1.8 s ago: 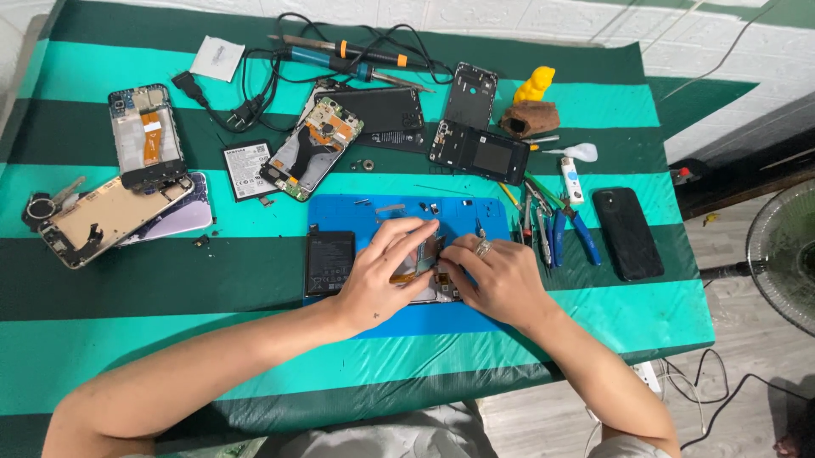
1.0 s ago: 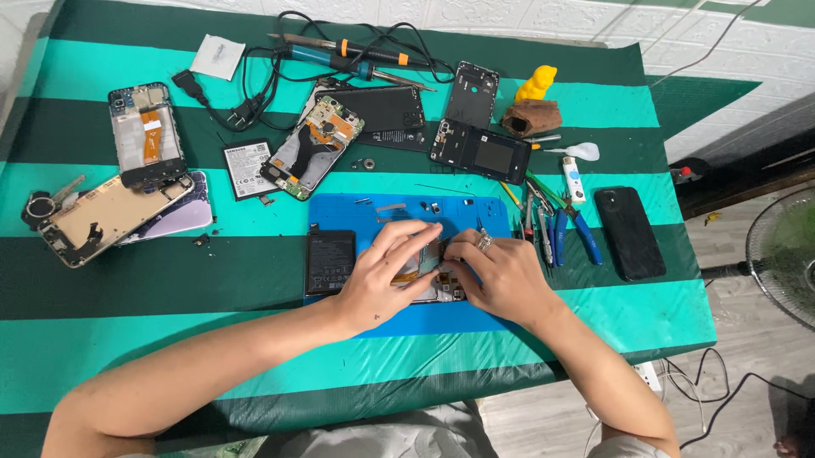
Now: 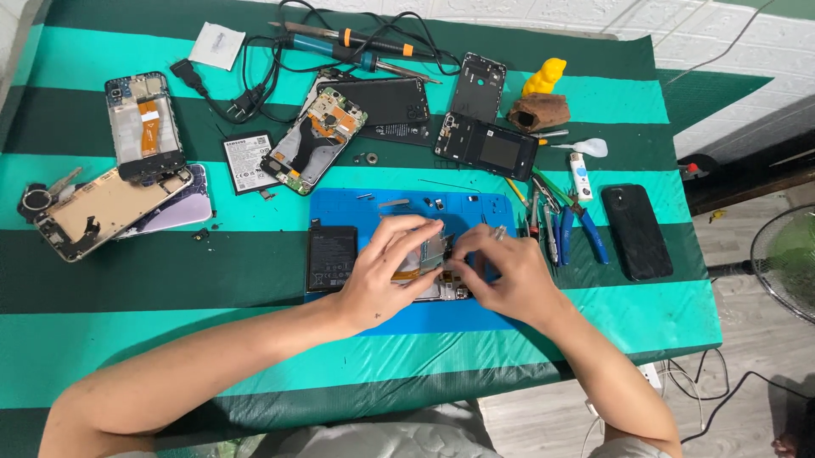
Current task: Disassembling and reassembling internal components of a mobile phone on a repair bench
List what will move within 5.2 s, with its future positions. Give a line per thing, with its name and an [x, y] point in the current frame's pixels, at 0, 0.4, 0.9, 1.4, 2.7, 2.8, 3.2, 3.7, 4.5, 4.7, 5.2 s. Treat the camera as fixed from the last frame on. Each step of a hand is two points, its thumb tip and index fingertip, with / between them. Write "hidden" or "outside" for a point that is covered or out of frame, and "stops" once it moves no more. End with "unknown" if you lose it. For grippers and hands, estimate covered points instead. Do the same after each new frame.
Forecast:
blue phone motherboard with metal shields: [432, 252] [432, 254] [433, 283] [436, 294] [416, 268] [425, 272] [410, 266] [409, 247] [402, 242] stops
small black camera module: hidden hidden [453, 255] [456, 257] [488, 233] [494, 233] [484, 211] [483, 209] [490, 207] [492, 206] [465, 209]
left hand: [438, 263]/[442, 223] [443, 266]/[442, 234] [432, 258]/[448, 267] [426, 256]/[448, 280] [438, 266]/[427, 268] [441, 264]/[430, 268] [430, 254]/[421, 257] [434, 246]/[425, 242] [426, 245]/[418, 241] stops
right hand: [455, 260]/[458, 256] [453, 268]/[458, 257] [458, 268]/[460, 267] [466, 268]/[467, 284] [482, 248]/[483, 252] [485, 235]/[489, 238] [484, 213]/[479, 218] [492, 214]/[483, 209] [497, 215]/[497, 214] [499, 211]/[498, 210] [478, 214]/[473, 212]

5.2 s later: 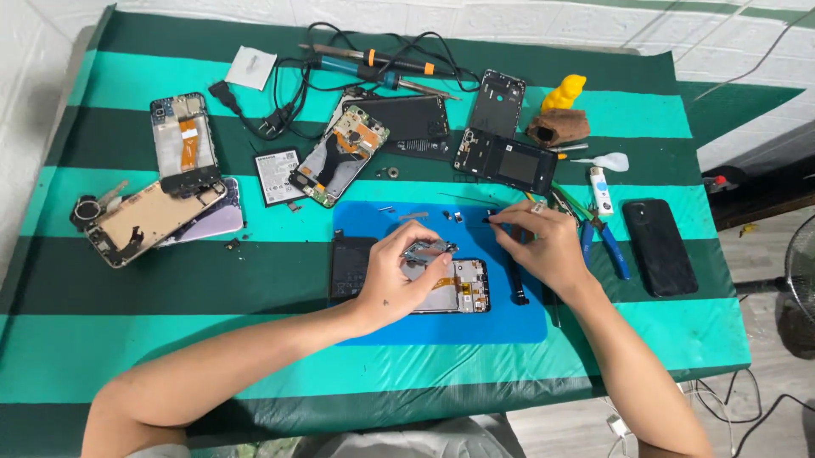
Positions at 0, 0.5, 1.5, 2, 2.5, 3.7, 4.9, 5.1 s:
blue phone motherboard with metal shields: [428, 251] [431, 255] [432, 251] [446, 274] [448, 292] stops
small black camera module: [486, 220] [478, 216] [498, 196] stops
left hand: [449, 254]/[442, 252] [451, 256]/[445, 252] [452, 254]/[447, 248] [445, 259]/[458, 265] [456, 265]/[459, 275] [452, 270]/[458, 283] [456, 274]/[457, 283] [455, 276]/[459, 281]
right hand: [498, 225]/[494, 224] [488, 215]/[484, 219] [491, 224]/[485, 222] [476, 268]/[465, 260] [475, 281]/[465, 287] [482, 297]/[480, 299] [517, 192]/[513, 189] [497, 222]/[494, 208]

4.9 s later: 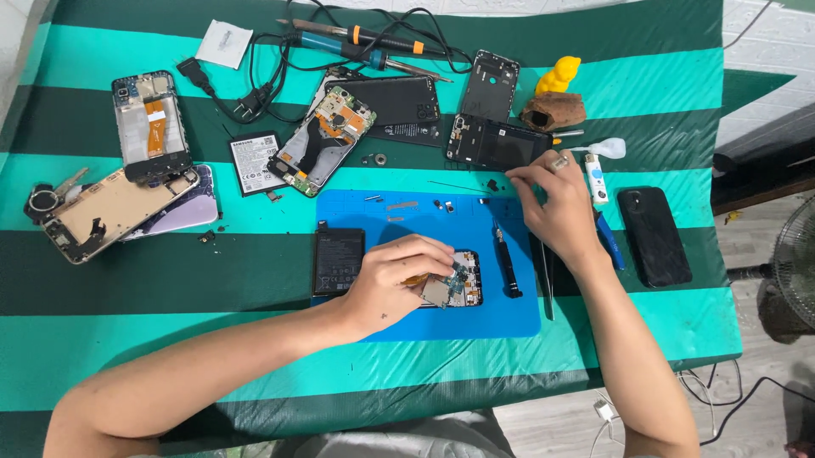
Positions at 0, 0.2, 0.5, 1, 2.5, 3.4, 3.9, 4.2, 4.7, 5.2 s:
blue phone motherboard with metal shields: [443, 286] [444, 286] [448, 266] [429, 260] [464, 228] [457, 230] [456, 229] [457, 232] [456, 232] [464, 239]
left hand: [448, 266]/[449, 276] [448, 269]/[452, 275] [445, 264]/[448, 259] [455, 266]/[439, 239] [438, 246]/[442, 216] [427, 235]/[435, 222] [428, 235]/[431, 215] [427, 238]/[432, 216] [426, 242]/[430, 218] [444, 262]/[444, 230]
right hand: [512, 178]/[508, 175] [491, 211]/[488, 196] [472, 263]/[469, 246] [459, 260]/[462, 258] [491, 232]/[492, 229] [482, 240]/[489, 231] [479, 239]/[485, 233] [477, 242]/[486, 239] [478, 242]/[485, 237] [484, 246]/[495, 240]

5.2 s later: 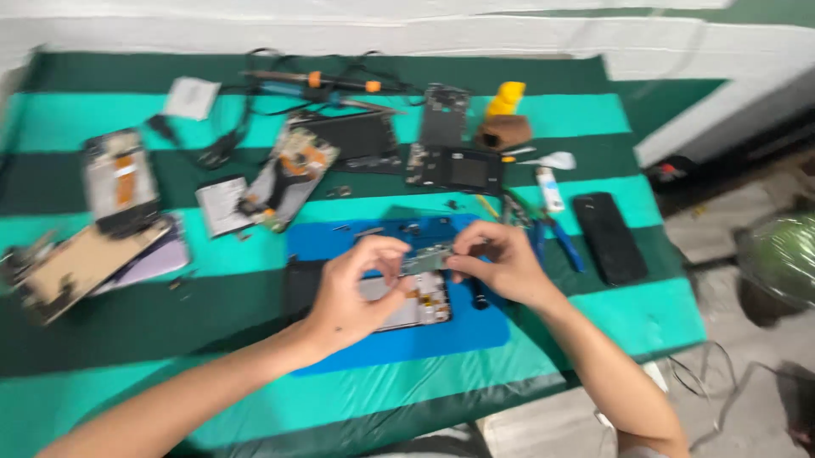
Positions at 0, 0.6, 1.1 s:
blue phone motherboard with metal shields: [428, 260] [423, 233] [420, 210]
left hand: [410, 283]/[406, 253] [440, 241]/[485, 207] [402, 225]/[428, 177]
right hand: [449, 265]/[458, 258] [459, 252]/[462, 245] [467, 229]/[463, 225]

